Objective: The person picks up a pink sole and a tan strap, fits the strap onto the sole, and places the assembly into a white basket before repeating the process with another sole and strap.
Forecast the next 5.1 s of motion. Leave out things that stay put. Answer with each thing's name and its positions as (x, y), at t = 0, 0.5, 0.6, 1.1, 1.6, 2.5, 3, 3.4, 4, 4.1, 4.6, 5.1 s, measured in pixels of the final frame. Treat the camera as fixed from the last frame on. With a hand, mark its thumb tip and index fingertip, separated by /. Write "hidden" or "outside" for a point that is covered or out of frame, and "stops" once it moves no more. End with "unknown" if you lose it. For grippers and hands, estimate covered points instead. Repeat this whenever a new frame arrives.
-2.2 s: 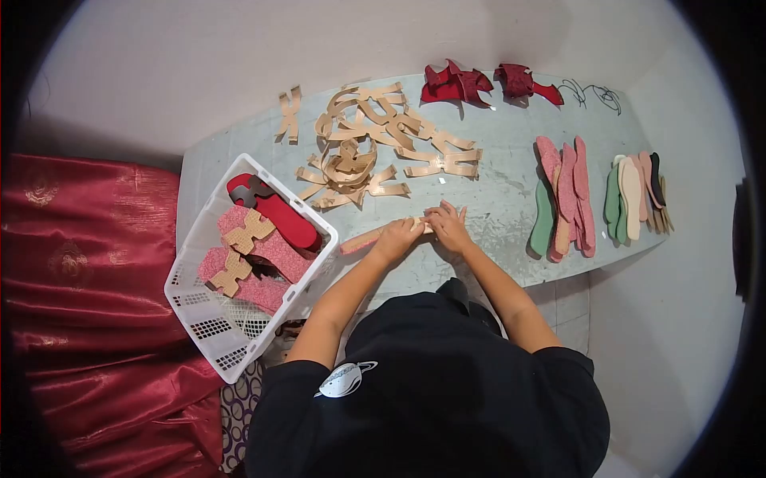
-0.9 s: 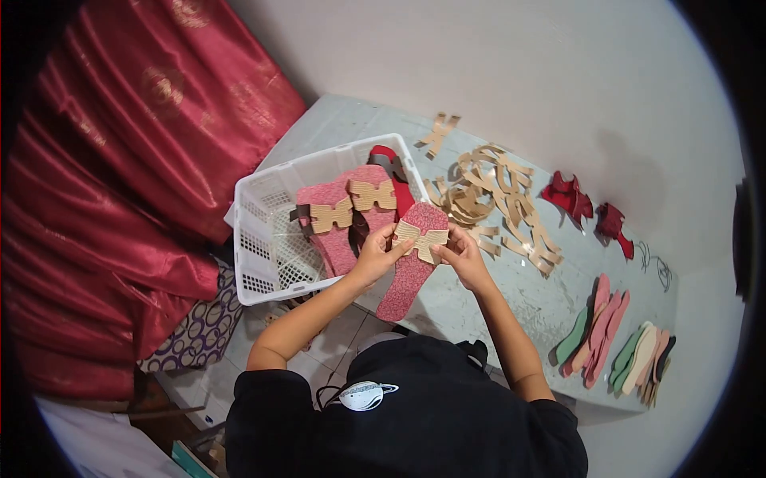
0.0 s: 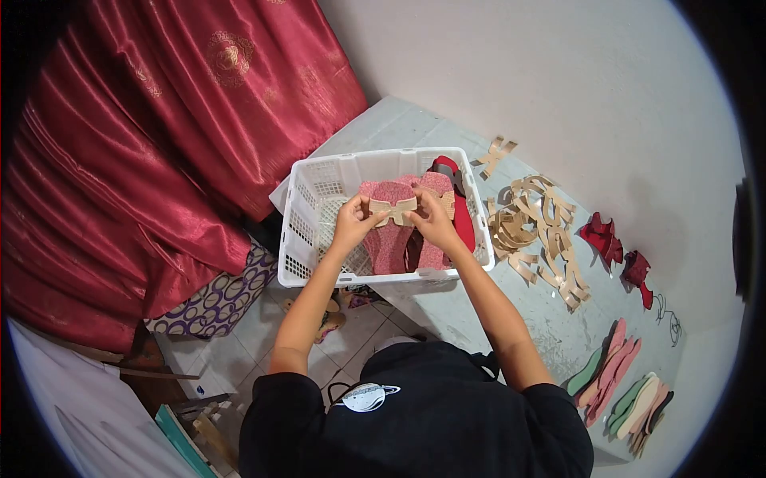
pink speckled sole: (616, 376) (616, 376) (616, 376) (616, 376) (616, 376) (616, 376) (616, 376) (616, 376) (618, 380) (618, 380) (619, 379) (637, 366)
left hand: (385, 213)/(377, 206) (381, 216)/(373, 211) (380, 215)/(372, 210) (385, 209)/(376, 205) (390, 215)/(373, 193) (432, 225)/(422, 194) (552, 282)/(565, 258) (585, 359)/(605, 345) (595, 370)/(608, 356) (600, 367)/(612, 352) (607, 354)/(621, 340) (602, 365)/(640, 345)
right hand: (406, 213)/(407, 194) (402, 221)/(408, 197) (402, 217)/(409, 193) (411, 233)/(408, 221) (420, 238)/(419, 221) (446, 241)/(445, 224) (560, 292)/(567, 282) (587, 374)/(594, 370) (615, 386)/(614, 380) (618, 383)/(617, 378) (619, 379)/(616, 375) (621, 396)/(620, 389)

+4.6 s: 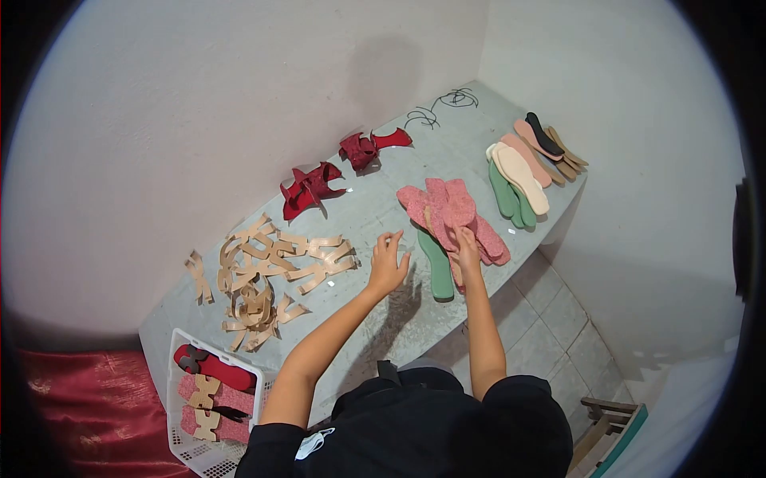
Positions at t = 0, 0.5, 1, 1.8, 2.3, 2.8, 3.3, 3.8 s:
pink speckled sole: (461, 223) (432, 234) (382, 301) (292, 317) (302, 326) (294, 330) (290, 336) (297, 347)
tan H-shaped strap: (323, 270) (323, 270) (323, 270) (323, 270) (323, 270) (323, 270) (307, 278) (266, 296)
left hand: (408, 256)/(400, 231) (414, 272)/(408, 219) (383, 305)/(383, 289) (285, 324)/(281, 315) (309, 337)/(306, 328) (302, 340)/(299, 332) (295, 345)/(294, 335) (297, 353)/(300, 343)
right hand: (457, 230)/(453, 228) (456, 277)/(450, 268) (403, 280)/(395, 282) (319, 322)/(314, 306) (330, 318)/(329, 314) (360, 265)/(345, 264) (320, 265)/(314, 263) (275, 282)/(270, 273)

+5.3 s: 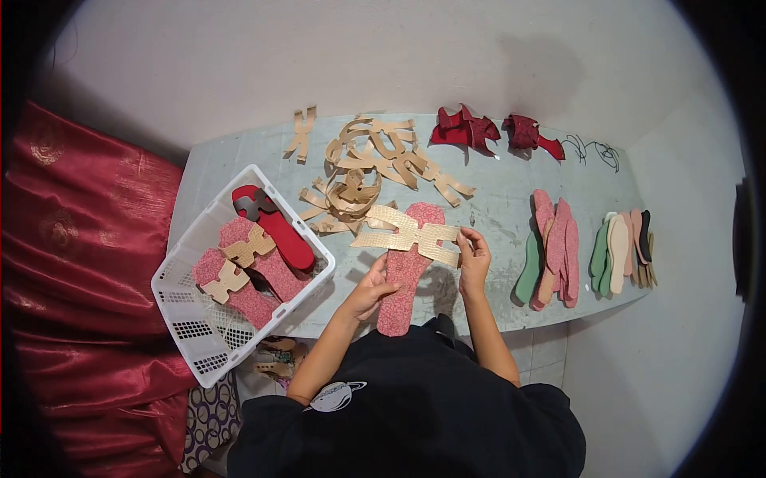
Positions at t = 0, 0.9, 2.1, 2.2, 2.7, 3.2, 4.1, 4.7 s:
pink speckled sole: (406, 269) (404, 268) (395, 237) (393, 247) (387, 279) stops
tan H-shaped strap: (410, 237) (408, 240) (389, 230) (391, 237) (405, 267) (407, 277) stops
left hand: (402, 285)/(398, 250) (400, 255)/(407, 248) (399, 246)/(398, 233) (397, 252)/(396, 232) (408, 279)/(413, 265) (405, 290)/(412, 273) (398, 298)/(409, 278) (398, 298)/(409, 279)
right hand: (461, 235)/(462, 230) (461, 237)/(463, 231) (473, 240)/(472, 229) (476, 243)/(475, 232) (465, 271)/(465, 262) (446, 298)/(438, 288) (436, 303)/(427, 277) (422, 291)/(430, 251)

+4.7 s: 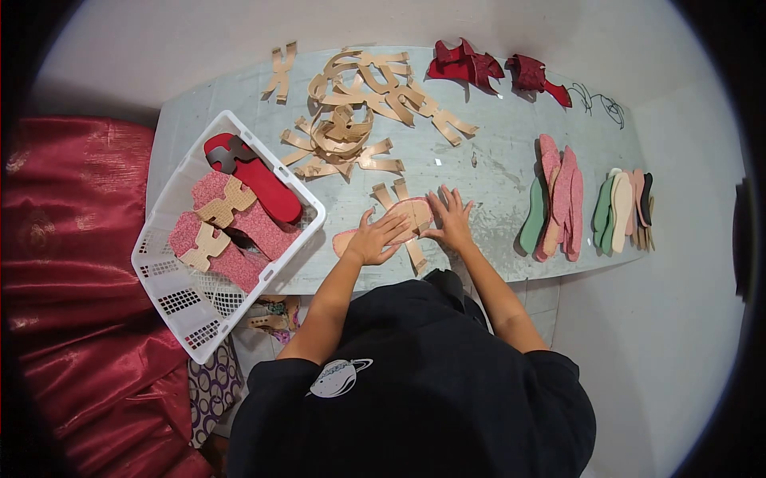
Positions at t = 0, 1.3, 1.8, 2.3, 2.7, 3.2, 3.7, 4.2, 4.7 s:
left hand: (396, 246)/(408, 225) (398, 249)/(408, 226) (398, 248)/(407, 226) (399, 244)/(408, 226) (402, 239)/(414, 221) (400, 238)/(414, 219) (397, 200)/(392, 175) (406, 191)/(400, 189) (408, 200)/(405, 200)
right hand: (421, 238)/(430, 194) (419, 226)/(458, 181) (420, 229)/(463, 193) stops

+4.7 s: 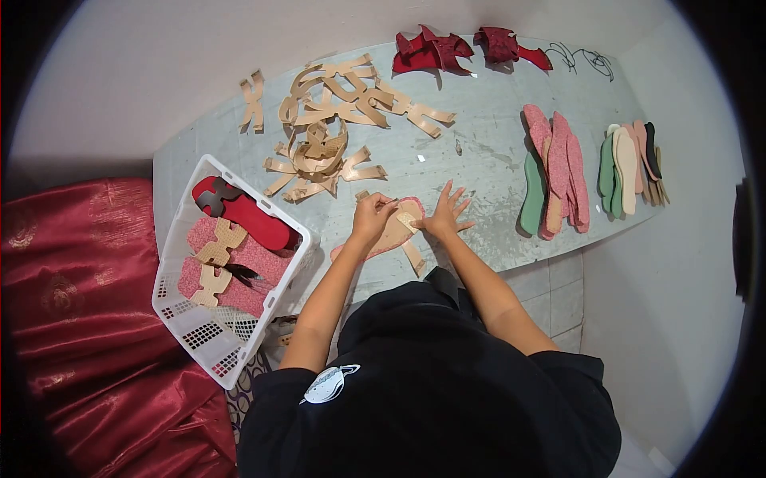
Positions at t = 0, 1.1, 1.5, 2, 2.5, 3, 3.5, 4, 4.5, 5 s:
left hand: (394, 204)/(392, 205) (400, 216)/(396, 211) (400, 219)/(397, 213) (406, 215)/(404, 201) (407, 216)/(405, 203) (407, 221)/(406, 210) (404, 226)/(404, 215) (393, 242)/(401, 216) (400, 259)/(386, 219) (401, 246)/(377, 207)
right hand: (413, 227)/(452, 182) (413, 227)/(453, 182) (414, 229)/(408, 191) (414, 228)/(421, 196) (417, 228)/(420, 196) (415, 227)/(420, 197) (415, 227)/(399, 193) (413, 228)/(401, 197) unknown

